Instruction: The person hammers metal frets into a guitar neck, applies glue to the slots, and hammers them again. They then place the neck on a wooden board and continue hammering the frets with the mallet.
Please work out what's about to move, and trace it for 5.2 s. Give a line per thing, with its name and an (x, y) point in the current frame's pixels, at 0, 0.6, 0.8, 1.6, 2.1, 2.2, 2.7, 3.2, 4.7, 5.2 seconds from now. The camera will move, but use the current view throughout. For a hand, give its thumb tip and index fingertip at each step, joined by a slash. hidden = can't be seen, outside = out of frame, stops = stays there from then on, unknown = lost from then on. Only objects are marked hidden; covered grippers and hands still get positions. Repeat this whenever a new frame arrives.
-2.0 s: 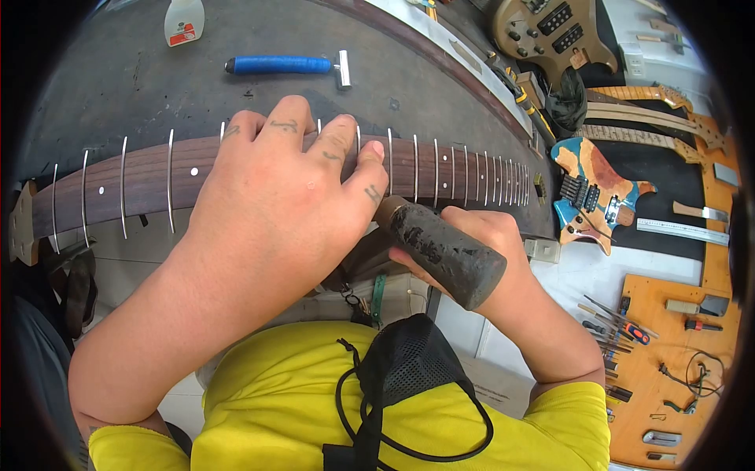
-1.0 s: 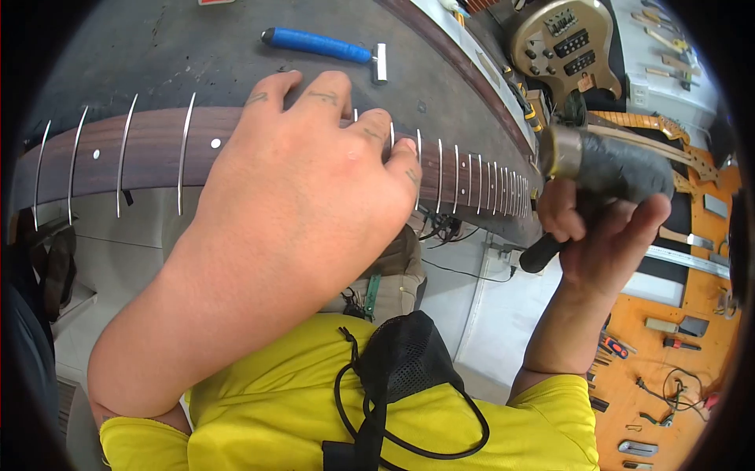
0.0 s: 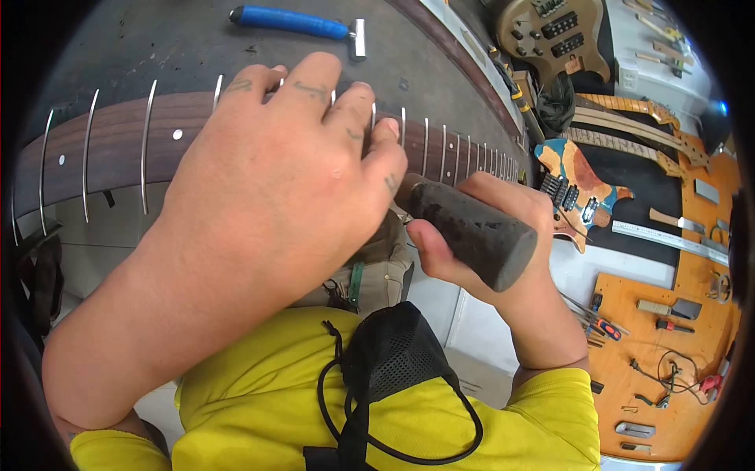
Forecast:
black mallet with brass face: (470, 232) (504, 125) (490, 118) (486, 99) (500, 101) (522, 85) (464, 65) (468, 67) (492, 72) (501, 72)
glue bottle with blue tip: outside outside outside outside outside outside outside (291, 32) (284, 52) (284, 34)
guitar neck with untrimmed frets: (407, 151) (400, 158) (394, 163) (376, 146) stops
left hand: (341, 167)/(366, 122) (340, 160)/(373, 106) (343, 162)/(375, 108) (276, 79)/(358, 20) unknown
right hand: (419, 229)/(453, 206) (441, 134)/(456, 115) (433, 135)/(453, 119) (438, 108)/(439, 100) (457, 101)/(455, 111) (491, 76)/(480, 102) (438, 72)/(433, 63) (464, 82)/(412, 9) (484, 108)/(437, 57) (502, 113)/(453, 72)

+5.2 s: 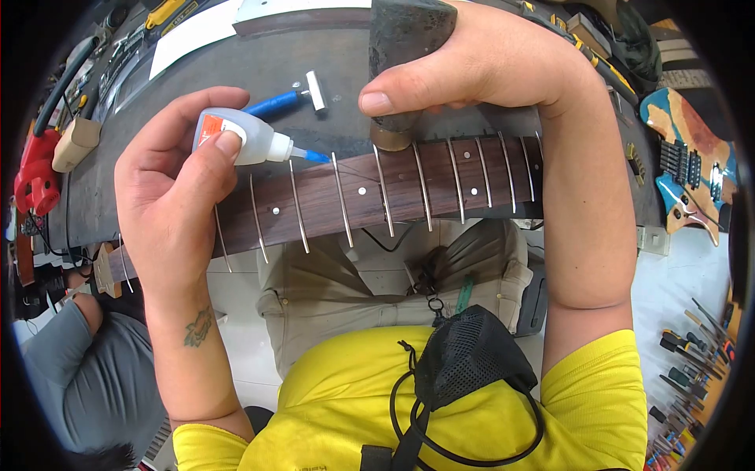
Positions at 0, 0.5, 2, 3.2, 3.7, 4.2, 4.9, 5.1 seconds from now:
black mallet with brass face: (403, 53) (408, 50) (411, 36) (410, 34) (409, 33) (407, 34) (403, 33) (403, 27)
glue bottle with blue tip: (242, 137) (240, 129) (262, 152) (250, 136) (245, 130) (214, 117) (194, 106) (215, 106)
left hand: (231, 127)/(238, 90) (224, 120)/(231, 84) (246, 144)/(250, 87) (223, 129)/(235, 84) (222, 124)/(233, 82) (183, 112)/(200, 74) (188, 124)/(199, 74) (196, 115)/(203, 70)
right hand: (380, 126)/(380, 84) (391, 149)/(385, 93) (359, 69)/(411, 76) (371, 71)/(405, 83) (359, 64)/(407, 80) (345, 61)/(397, 74) (392, 78)/(423, 82) (411, 85)/(433, 80)

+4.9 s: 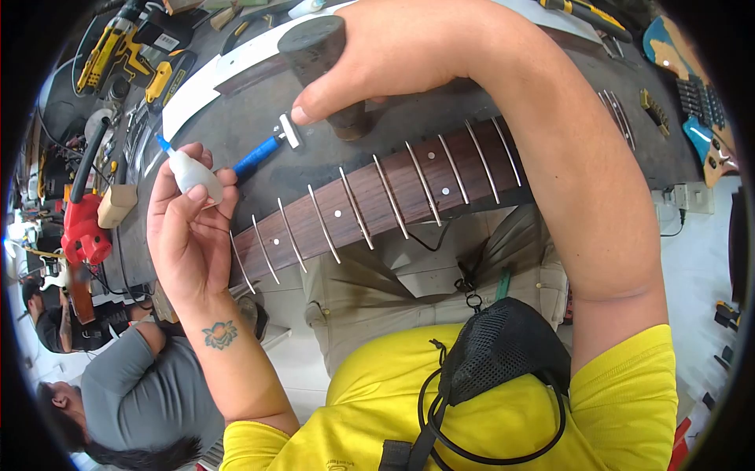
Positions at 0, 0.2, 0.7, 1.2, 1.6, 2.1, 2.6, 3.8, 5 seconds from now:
black mallet with brass face: (321, 65) (303, 66) (270, 79) (262, 87) (271, 90) (333, 62) (354, 49) (664, 113) (644, 97)
glue bottle with blue tip: (192, 174) (204, 174) (200, 182) (198, 182) (152, 172) (163, 176) stops
guitar neck with untrimmed frets: (344, 210) (344, 210) (344, 210) (344, 210) (344, 210) (344, 210) (336, 188) (363, 132) (348, 132)
left hand: (193, 187)/(194, 144) (195, 181)/(192, 143) (186, 197)/(182, 153) (178, 201)/(179, 152) (154, 172)/(148, 146) (160, 192)/(141, 171) (200, 304)/(167, 271) (165, 257)/(138, 233) (162, 244)/(139, 221)
right hand: (311, 117)/(371, 96) (326, 118)/(379, 90) (328, 131)/(347, 103) (365, 142)/(379, 104) (320, 131)/(373, 101) (300, 116)/(358, 91) (300, 100)/(332, 76) (682, 139)/(683, 122) (660, 127)/(665, 110)

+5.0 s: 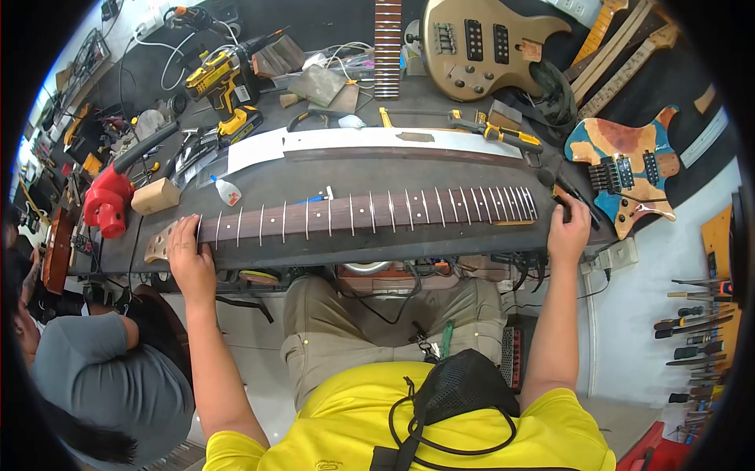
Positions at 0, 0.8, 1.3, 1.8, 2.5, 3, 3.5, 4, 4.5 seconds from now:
guitar neck with untrimmed frets: (348, 213) (333, 213) (335, 208) (337, 205) (348, 190) stops
left hand: (199, 242)/(195, 214) (198, 242)/(194, 216) (201, 241)/(191, 217) (201, 240)/(191, 218) (210, 284)/(185, 275) (378, 346)/(378, 335) stops
right hand: (561, 204)/(566, 191) (561, 203)/(564, 192) (562, 202)/(567, 191) (562, 201)/(566, 190) (519, 258)/(541, 247) (456, 299)/(457, 290) (472, 270)/(478, 260) (468, 266)/(479, 247) (467, 272)/(478, 251)

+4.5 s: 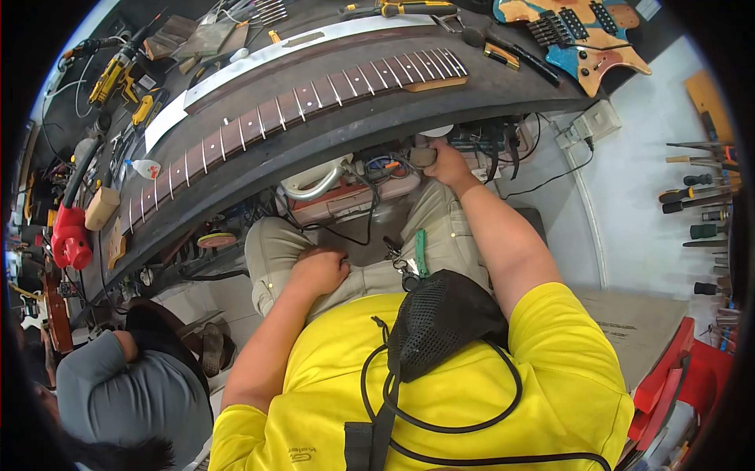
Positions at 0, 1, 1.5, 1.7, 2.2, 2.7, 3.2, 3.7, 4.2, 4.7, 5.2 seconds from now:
guitar neck with untrimmed frets: (271, 117) (271, 117) (267, 124) (265, 124) (269, 117) (224, 143) (224, 143) (224, 143) (224, 143) (224, 143) (240, 140)
small wooden sanding block: (422, 157) (308, 206) (203, 208) (207, 205) (291, 230) (223, 256) (199, 281) (287, 255) (345, 35) (357, 43) (357, 43)
left hand: (345, 264)/(343, 256) (304, 217)/(282, 186) (208, 231)/(182, 222) (214, 226)/(191, 218) (292, 247)/(269, 231) (213, 265)/(215, 261) (194, 289)/(198, 286) (278, 265)/(269, 256) (249, 251)/(251, 244) (173, 253)/(176, 249) (176, 220)/(179, 220)
right hand: (426, 168)/(432, 143) (339, 218)/(316, 173) (434, 71)/(426, 43) (433, 78)/(431, 45) (428, 81)/(421, 46) (398, 199)/(395, 195) (365, 186)/(361, 182) (288, 262)/(282, 235) (359, 48)/(343, 15) (436, 40)/(413, 13) (476, 77)/(443, 41)

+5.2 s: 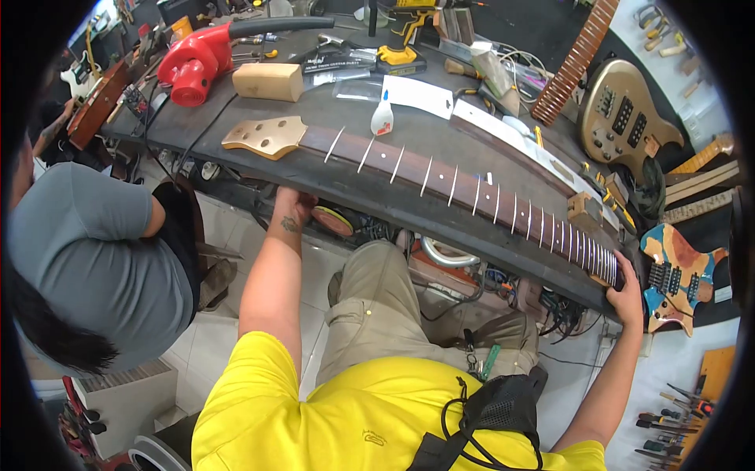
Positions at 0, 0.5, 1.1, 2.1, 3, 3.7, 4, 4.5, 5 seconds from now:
guitar neck with untrimmed frets: (472, 192) (463, 189) (466, 187) (579, 186) (499, 209) (491, 210) (493, 212) (497, 207) (480, 187)
brown wooden board: (267, 185) (256, 181) (269, 214) (457, 346) (450, 254) (465, 204) (458, 195) (465, 190) (459, 181)
left hand: (306, 165)/(307, 167) (302, 160)/(308, 159) (278, 208)/(284, 208) (351, 346)/(370, 304) (446, 267)/(459, 259) (423, 209)/(436, 225) (401, 216)/(367, 216) (375, 199)/(333, 152) (284, 139)/(268, 97)
right hand: (614, 288)/(616, 250) (610, 288)/(611, 250) (614, 288)/(613, 251) (692, 287)/(686, 235) (622, 310)/(626, 268) (605, 315)/(612, 275) (606, 317)/(614, 275) (607, 305)/(611, 266) (606, 282)/(615, 250)

